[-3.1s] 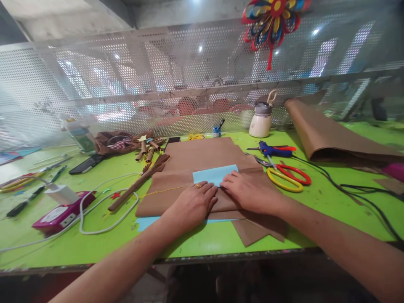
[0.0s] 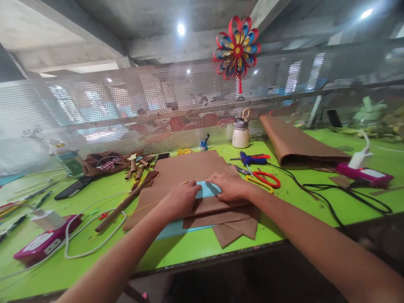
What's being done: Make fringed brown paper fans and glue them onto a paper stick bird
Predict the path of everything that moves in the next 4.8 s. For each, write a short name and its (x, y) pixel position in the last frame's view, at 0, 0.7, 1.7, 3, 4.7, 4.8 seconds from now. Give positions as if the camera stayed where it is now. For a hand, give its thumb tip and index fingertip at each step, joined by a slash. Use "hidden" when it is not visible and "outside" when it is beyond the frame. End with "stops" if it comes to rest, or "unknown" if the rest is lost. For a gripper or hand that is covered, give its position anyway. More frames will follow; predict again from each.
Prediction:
light blue folded paper: (208, 189) (207, 180) (209, 198) (202, 197) (205, 201) (206, 200)
red-handled knife: (256, 157) (256, 157) (256, 157) (256, 157) (243, 138) (240, 149)
left hand: (198, 198)/(201, 193) (199, 189)/(199, 170) (194, 187)/(192, 188) (194, 188)/(200, 189) (194, 205)/(194, 204) (194, 204)/(195, 204)
right hand: (219, 195)/(207, 182) (215, 177)/(211, 163) (221, 178)/(211, 158) (217, 193)/(208, 185) (252, 145)/(249, 142) (247, 157)/(242, 154)

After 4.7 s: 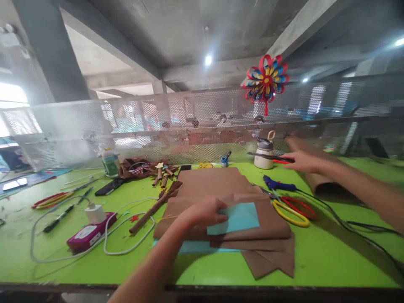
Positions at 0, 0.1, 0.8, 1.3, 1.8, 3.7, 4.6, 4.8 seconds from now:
light blue folded paper: (235, 218) (236, 218) (236, 217) (248, 222) (249, 222) (244, 221) (237, 227) (236, 225)
red-handled knife: (273, 157) (270, 169) (289, 222) (281, 227) (290, 233) (266, 232) (267, 237) (257, 236)
left hand: (224, 220)/(223, 219) (225, 219)/(224, 219) (229, 215)/(225, 215) (240, 227)/(252, 225) (244, 224)/(253, 224) (235, 213)/(243, 214) (229, 229)/(235, 224) (229, 229)/(235, 225)
right hand: (284, 166)/(279, 163) (278, 178)/(272, 174) (292, 232)/(276, 221) (293, 237)/(278, 224) (304, 244)/(285, 229) (280, 239)/(267, 231) (273, 242)/(262, 235) (267, 241)/(258, 237)

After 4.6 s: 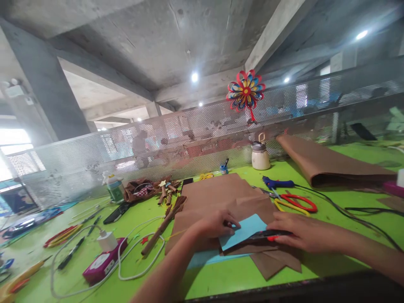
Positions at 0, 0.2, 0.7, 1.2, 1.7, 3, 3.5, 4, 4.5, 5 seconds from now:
light blue folded paper: (243, 231) (242, 230) (248, 231) (245, 231) (246, 232) (249, 229) (245, 232) (240, 218) (240, 205) (262, 162)
light blue paper piece: hidden hidden hidden hidden hidden hidden hidden hidden (241, 228) (225, 204)
red-handled knife: (266, 235) (258, 235) (267, 242) (257, 245) (254, 247) (281, 175) (287, 178) stops
left hand: (235, 235)/(241, 229) (236, 235)/(242, 230) (238, 234)/(245, 230) (238, 233)/(245, 230) (237, 234)/(245, 230) (243, 232)/(242, 220) (240, 228)/(237, 225) (233, 214)/(227, 224) (237, 216)/(235, 221) (218, 201)/(218, 202)
right hand: (275, 240)/(267, 235) (270, 240)/(263, 237) (276, 248)/(269, 246) (267, 251)/(260, 246) (264, 254)/(258, 249) (277, 178)/(281, 175) (252, 213)/(249, 207) (243, 201)/(244, 204) (249, 189)/(250, 192) (264, 181)/(256, 175)

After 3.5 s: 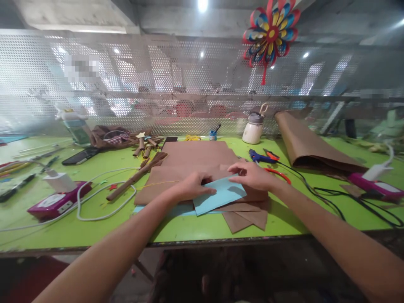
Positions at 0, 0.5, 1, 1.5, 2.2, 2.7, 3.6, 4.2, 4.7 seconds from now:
light blue folded paper: (220, 195) (218, 183) (222, 171) (262, 129) (220, 172) (218, 172) (219, 173) (221, 174) (219, 165)
light blue paper piece: hidden hidden (220, 193) (208, 166) (236, 197) (233, 236) (223, 203) (211, 204) (211, 204)
folded brown paper sheet: (193, 165) (193, 165) (193, 165) (193, 165) (196, 170) (196, 169) (200, 170) (194, 164) (194, 164)
left hand: (216, 192)/(214, 188) (213, 178)/(203, 186) (216, 181)/(212, 184) (200, 163)/(199, 164) (206, 208)/(210, 203) (205, 248)/(215, 240) (211, 211)/(206, 212) (212, 164)/(210, 167) (220, 173)/(221, 176)
right hand: (231, 180)/(229, 175) (226, 167)/(225, 171) (236, 158)/(235, 161) (256, 151)/(249, 143) (232, 188)/(228, 191) (231, 187)/(229, 189) (231, 193)/(229, 193) (232, 184)/(228, 184) (224, 188)/(210, 184)

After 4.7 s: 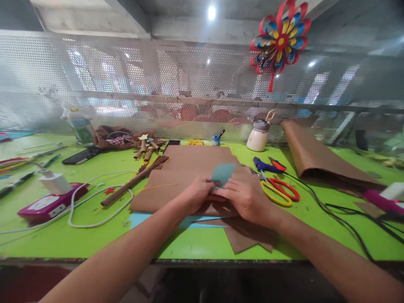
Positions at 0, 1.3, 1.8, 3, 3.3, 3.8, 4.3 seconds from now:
left hand: (224, 183)/(225, 186) (231, 183)/(235, 186) (229, 181)/(234, 187) (231, 185)/(228, 182) (226, 179)/(226, 185) (227, 178)/(228, 182) (229, 183)/(230, 185)
right hand: (228, 200)/(213, 195) (232, 184)/(229, 169) (233, 177)/(230, 178) (233, 178)/(240, 186) (233, 177)/(238, 184) stops

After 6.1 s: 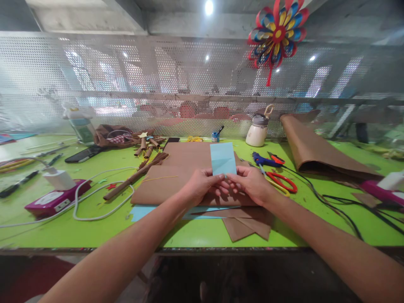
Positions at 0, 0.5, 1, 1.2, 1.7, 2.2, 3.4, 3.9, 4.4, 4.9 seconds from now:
light blue folded paper: (223, 159) (223, 159) (223, 159) (224, 159) (220, 158) (216, 166) (219, 170) (219, 170) (221, 172) (227, 179)
red-handled knife: (276, 157) (276, 157) (276, 157) (276, 157) (276, 157) (276, 157) (276, 157) (269, 139) (251, 164) (268, 202)
left hand: (227, 177)/(229, 179) (227, 177)/(229, 180) (226, 176)/(228, 180) (228, 177)/(230, 181) (224, 177)/(226, 182) (218, 166)/(218, 167) (219, 170)/(220, 171) (220, 170)/(220, 171) (222, 172)/(222, 174) (227, 180)/(227, 172)
right hand: (228, 176)/(228, 178) (227, 174)/(230, 179) (227, 174)/(232, 178) (227, 176)/(229, 179) (233, 171)/(236, 175) (229, 176)/(233, 181) (268, 144)/(269, 147) (271, 148)/(271, 146) (263, 171)/(252, 164) (277, 205)/(261, 195)

